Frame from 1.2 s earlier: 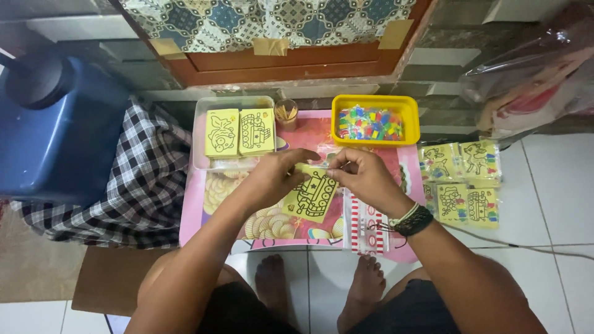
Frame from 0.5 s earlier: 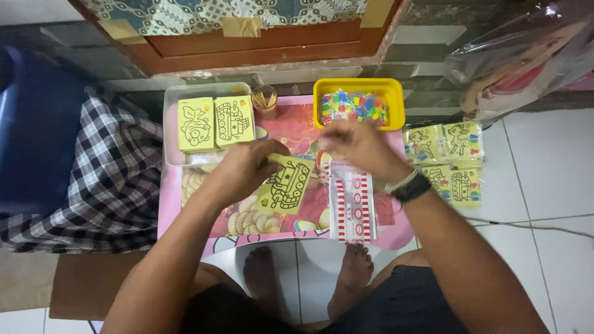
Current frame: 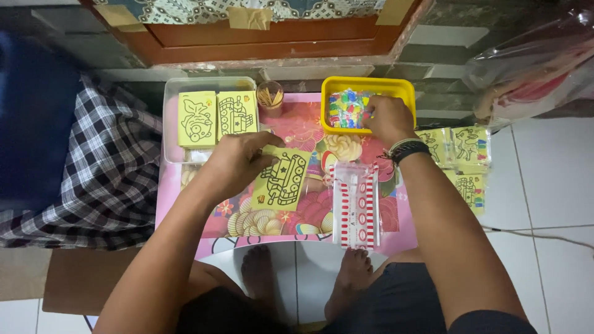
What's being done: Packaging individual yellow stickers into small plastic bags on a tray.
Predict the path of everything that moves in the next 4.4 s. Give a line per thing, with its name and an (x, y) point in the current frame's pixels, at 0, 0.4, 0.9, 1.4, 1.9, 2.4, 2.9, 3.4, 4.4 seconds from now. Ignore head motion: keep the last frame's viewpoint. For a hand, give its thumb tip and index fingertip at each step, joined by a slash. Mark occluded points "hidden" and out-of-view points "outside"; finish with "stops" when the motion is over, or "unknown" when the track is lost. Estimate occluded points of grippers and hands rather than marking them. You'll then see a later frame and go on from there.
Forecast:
yellow tank sticker in clear plastic bag: (283, 179) (281, 180) (290, 193) (294, 197) (293, 194) (297, 172) (287, 126) (279, 127) (167, 81)
small multicolored packet: hidden (373, 105) (306, 156) (304, 174) (305, 184) (297, 184) (267, 143) (267, 148) (156, 109)
left hand: (271, 163)/(281, 148) (270, 162)/(276, 148) (285, 178)/(291, 168) (289, 182)/(295, 171) (289, 172)/(292, 162) (294, 161)/(288, 93) (248, 114)/(251, 110) (258, 126)/(243, 75) (145, 94)/(144, 65)
right hand: (365, 124)/(368, 112) (383, 94)/(384, 87) (317, 149)/(310, 145) (314, 164)/(309, 161) (308, 163)/(311, 166) (314, 152)/(316, 152) (341, 130)/(337, 128) (327, 129)/(322, 127) (274, 89)/(269, 87)

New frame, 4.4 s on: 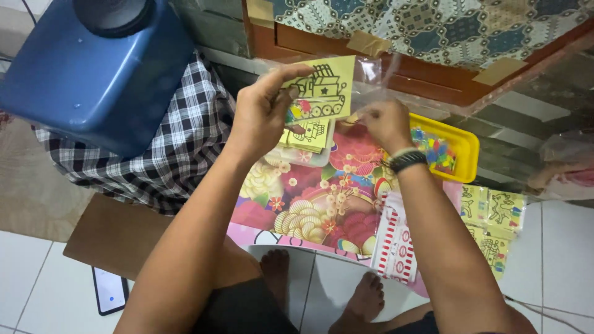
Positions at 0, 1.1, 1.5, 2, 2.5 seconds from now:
yellow tank sticker in clear plastic bag: (318, 89) (326, 97) (334, 93) (374, 125) (413, 173)
small multicolored packet: (298, 109) (305, 115) (311, 111) (349, 140) (383, 182)
small wooden stick: hidden hidden hidden (490, 151) (447, 184)
left hand: (293, 94)/(308, 72) (295, 95)/(309, 74) (304, 91)/(317, 71) (346, 122)/(365, 103) (384, 162)/(405, 147)
right hand: (366, 116)/(362, 113) (356, 95)/(349, 94) (408, 101)/(405, 104) (508, 150)/(504, 154) (443, 182)/(445, 182)

